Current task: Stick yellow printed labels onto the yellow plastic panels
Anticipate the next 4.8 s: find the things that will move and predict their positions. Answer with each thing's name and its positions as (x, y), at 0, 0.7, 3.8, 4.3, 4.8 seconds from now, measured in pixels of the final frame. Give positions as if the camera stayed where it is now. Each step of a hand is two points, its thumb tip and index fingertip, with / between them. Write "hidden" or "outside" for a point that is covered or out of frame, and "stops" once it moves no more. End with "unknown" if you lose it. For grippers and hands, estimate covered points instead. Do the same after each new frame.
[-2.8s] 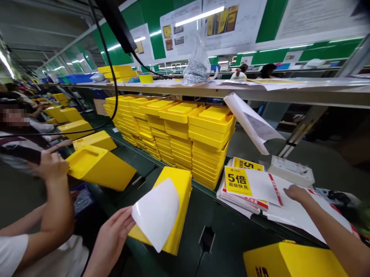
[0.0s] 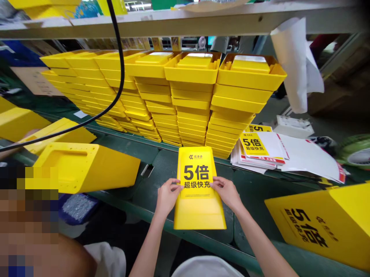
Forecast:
yellow plastic housing: (199, 200) (199, 200) (203, 170) (207, 159) (212, 144)
white backing sheet with red strip: (264, 145) (264, 145) (264, 145) (259, 144) (272, 151)
left hand: (183, 186)/(180, 184) (183, 186)/(180, 184) (187, 177)/(185, 172) unknown

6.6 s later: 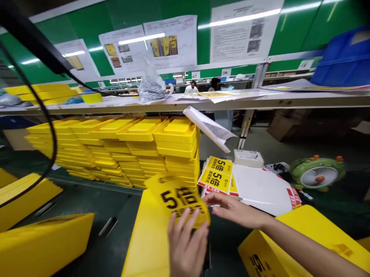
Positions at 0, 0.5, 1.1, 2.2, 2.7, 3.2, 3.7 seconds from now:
yellow plastic housing: (157, 239) (157, 239) (157, 239) (157, 239) (157, 239) (152, 245) (153, 242)
yellow printed label: (178, 200) (153, 222) stops
left hand: (200, 234)/(205, 225) (134, 234)/(132, 225) (131, 236)/(130, 231) (134, 235)/(134, 237) (149, 251)/(153, 231) (166, 210)/(170, 196) (157, 218)/(159, 203)
right hand: (211, 205)/(202, 200) (166, 227)/(163, 216) (166, 229)/(169, 217) (167, 226)/(169, 217) (174, 245)/(183, 229) (171, 262)/(179, 244) (175, 263)/(179, 245)

